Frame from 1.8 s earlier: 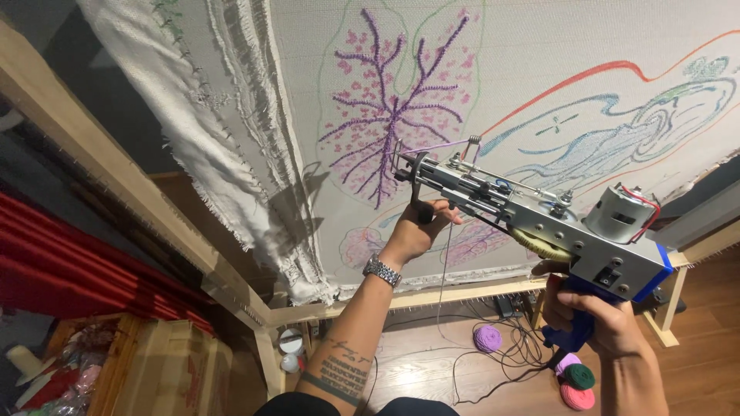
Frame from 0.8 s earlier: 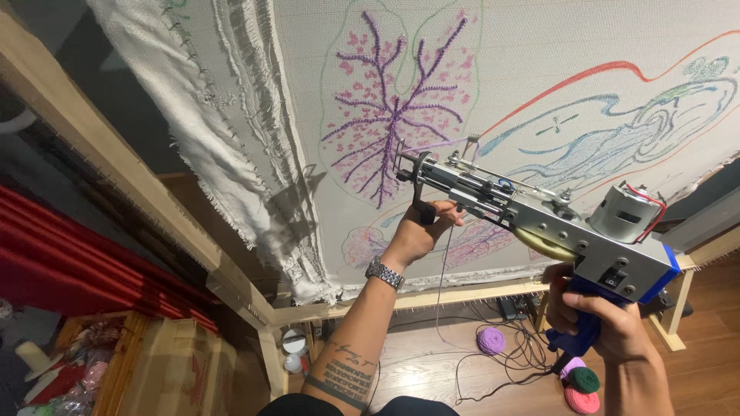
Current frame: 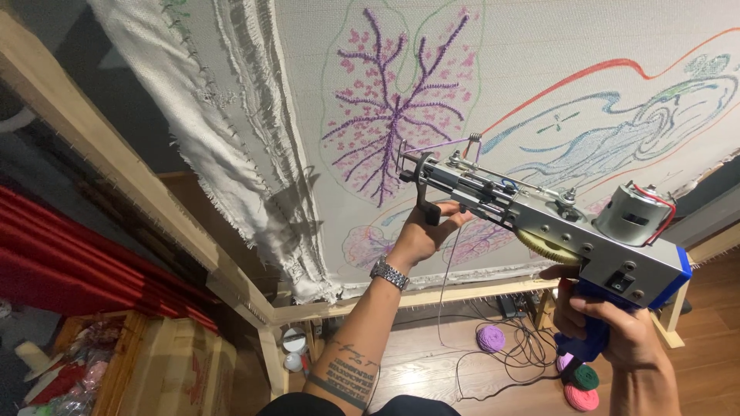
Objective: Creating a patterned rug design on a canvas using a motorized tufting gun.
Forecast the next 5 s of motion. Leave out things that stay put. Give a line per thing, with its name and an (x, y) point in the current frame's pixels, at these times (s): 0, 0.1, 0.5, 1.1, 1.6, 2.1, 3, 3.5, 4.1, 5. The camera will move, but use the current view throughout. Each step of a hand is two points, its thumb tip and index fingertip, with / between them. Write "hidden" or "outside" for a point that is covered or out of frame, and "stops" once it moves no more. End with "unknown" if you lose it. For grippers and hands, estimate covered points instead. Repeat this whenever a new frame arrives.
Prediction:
silver and blue tufting gun: (562, 233) (560, 232) (530, 240) (424, 207) (423, 239) (427, 234) (455, 213) (495, 224) (525, 244) (481, 233)
purple yarn strand: (449, 263) (449, 264) (438, 267) (532, 327) (663, 246) (558, 266) (375, 302) (400, 278) (422, 267) (406, 252)
left hand: (463, 219)/(459, 213) (461, 220)/(457, 213) (442, 216)/(445, 226) (369, 211)/(372, 215) (375, 228)/(376, 223) (378, 228)/(378, 235) (386, 216)/(393, 220) (411, 219)/(416, 217) (439, 208)/(439, 199) (414, 197)/(413, 191)
right hand: (579, 306)/(554, 273) (580, 306)/(560, 280) (600, 314)/(547, 270) (546, 353)/(561, 360) (727, 214)/(714, 214) unknown

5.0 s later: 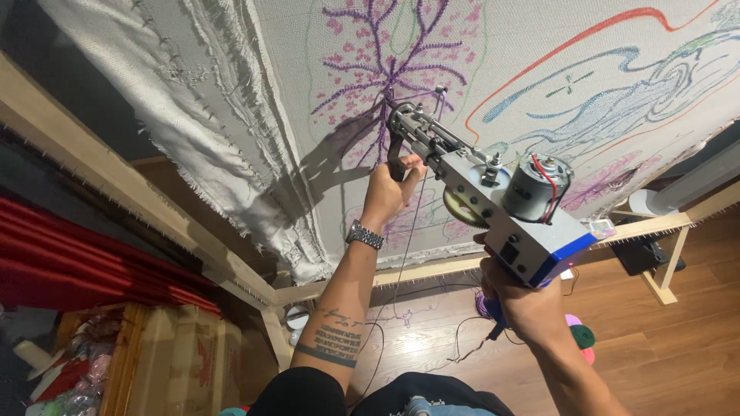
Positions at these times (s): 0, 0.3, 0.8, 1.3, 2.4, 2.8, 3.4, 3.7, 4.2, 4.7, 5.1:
silver and blue tufting gun: (495, 210) (474, 210) (473, 216) (478, 229) (470, 216) (450, 191) (446, 186) (445, 183) (451, 180) (460, 178) (449, 169)
purple yarn strand: (412, 231) (410, 229) (411, 231) (413, 236) (410, 235) (404, 228) (399, 222) (400, 218) (407, 219) (415, 216) (406, 215)
left hand: (419, 171)/(418, 164) (415, 172)/(410, 168) (413, 174)/(405, 169) (409, 183)/(411, 177) (405, 170)/(404, 166) (396, 151)/(389, 156) (390, 139)/(383, 151) (395, 136)/(391, 144) (399, 133)/(392, 137) (401, 131)/(397, 136) (401, 129)/(395, 129)
right hand: (487, 268)/(486, 242) (466, 272)/(464, 250) (466, 279)/(464, 255) (467, 289)/(471, 309) (461, 277)/(462, 269) (439, 256)/(438, 230) (431, 240)/(433, 216) (431, 237)/(433, 214) (437, 231)/(438, 207) (451, 232)/(451, 220) (451, 226)/(452, 207)

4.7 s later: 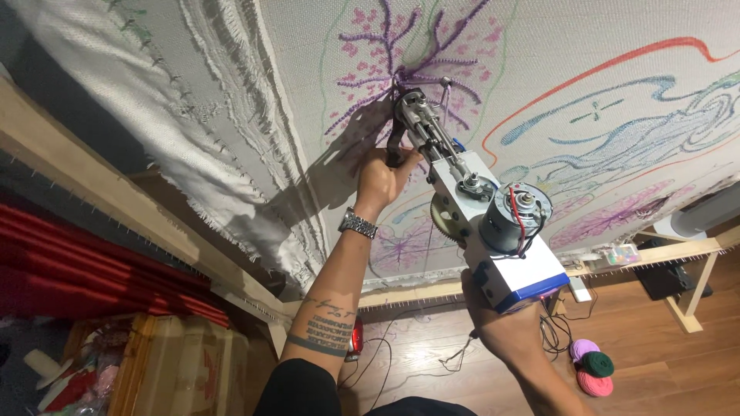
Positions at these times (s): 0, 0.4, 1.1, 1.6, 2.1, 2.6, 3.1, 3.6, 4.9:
silver and blue tufting gun: (480, 216) (468, 204) (478, 204) (477, 199) (478, 195) (481, 189) (545, 197) (632, 222) (674, 240)
purple yarn strand: (428, 248) (418, 244) (430, 242) (422, 230) (416, 225) (411, 219) (436, 208) (478, 241) (513, 244)
left hand: (417, 158)/(413, 161) (416, 154)/(411, 153) (420, 151)/(417, 157) (424, 138)/(422, 149) (399, 132)/(396, 139) (405, 123)/(391, 148) (451, 152)/(454, 133) (505, 180)/(511, 168) (402, 90)/(399, 83)
right hand: (469, 280)/(469, 265) (470, 274)/(472, 253) (511, 270)/(512, 244) (503, 265)/(505, 235) (485, 260)/(484, 244) (462, 252)/(462, 231) (528, 272)/(530, 250) (604, 307)/(604, 274) (637, 331)/(636, 300)

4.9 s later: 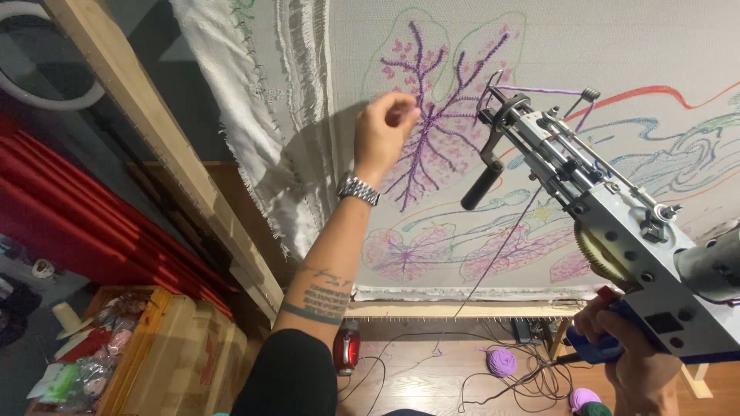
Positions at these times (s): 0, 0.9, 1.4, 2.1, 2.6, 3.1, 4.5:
silver and blue tufting gun: (634, 245) (626, 250) (625, 250) (612, 256) (602, 266) (572, 274) (574, 286)
purple yarn strand: (503, 246) (494, 247) (499, 249) (490, 257) (492, 264) (461, 282) (457, 294)
left hand: (420, 114)/(418, 108) (408, 86)/(412, 85) (432, 138)/(420, 132) (415, 141)/(416, 141) (422, 144)/(420, 140) (478, 254)/(481, 227) (488, 263)/(485, 267)
right hand: (604, 324)/(603, 296) (596, 330)/(595, 317) (602, 331)/(600, 314) (591, 335)/(593, 313) (586, 349)/(592, 333) (579, 353)/(579, 337) (590, 364)/(588, 349)

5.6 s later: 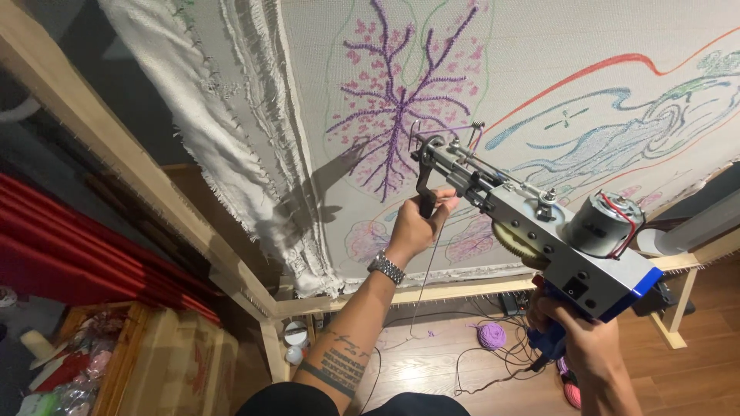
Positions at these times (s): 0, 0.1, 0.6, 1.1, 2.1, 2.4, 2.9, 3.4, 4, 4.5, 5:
silver and blue tufting gun: (543, 235) (544, 228) (551, 224) (551, 212) (499, 183) (475, 188) (471, 179) (472, 172) (480, 171) (523, 186) (583, 200)
purple yarn strand: (431, 260) (430, 257) (434, 250) (444, 241) (434, 216) (429, 213) (422, 206) (397, 203) (418, 202) (449, 214) (456, 231)
left hand: (449, 206)/(453, 198) (452, 201)/(454, 194) (457, 196)/(455, 187) (454, 186)/(454, 177) (429, 158)/(427, 156) (408, 142)/(392, 155) (400, 132)/(381, 149) (402, 130)/(385, 143) (408, 125)/(394, 142) (451, 161)/(450, 151) (492, 168)/(497, 173)
right hand: (541, 306)/(540, 281) (540, 305)/(537, 276) (543, 296)/(540, 263) (540, 285)/(532, 250) (482, 248)/(478, 221) (445, 243)/(443, 220) (440, 230)/(437, 208) (444, 224)/(441, 206) (452, 223)/(449, 201) (503, 249)/(494, 218) (560, 279)/(548, 244)

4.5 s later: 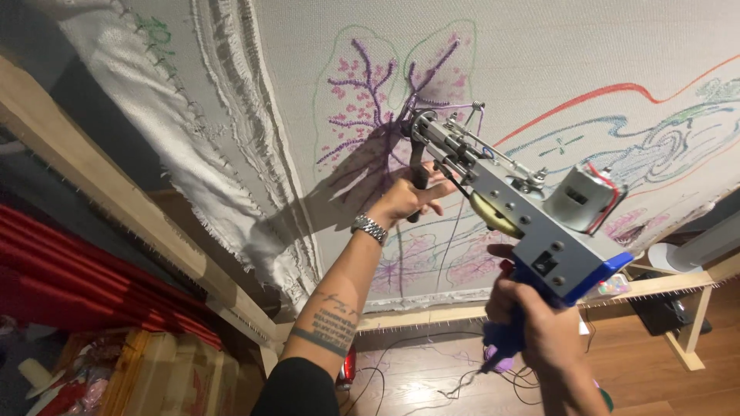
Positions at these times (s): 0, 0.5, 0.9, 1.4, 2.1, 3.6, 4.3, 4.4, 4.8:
silver and blue tufting gun: (523, 217) (585, 234) (600, 225) (638, 236) (636, 243) (566, 258) (560, 263) (555, 265) (547, 260)
purple yarn strand: (449, 243) (456, 262) (456, 261) (502, 255) (507, 256) (439, 289) (436, 293) stops
left hand: (449, 190)/(448, 178) (491, 198)/(497, 202) (495, 176)/(500, 178) (400, 134)/(419, 145) (432, 115)/(417, 106) (463, 237)/(470, 236) (458, 245)/(461, 244) (455, 243)/(460, 245) (448, 239)/(456, 252)
right hand: (503, 286)/(493, 251) (564, 321)/(550, 282) (577, 320)/(562, 268) (605, 322)/(584, 269) (602, 329)/(584, 281) (586, 341)/(559, 307) (579, 344)/(552, 308) (572, 340)/(550, 305) (569, 340)/(545, 308)

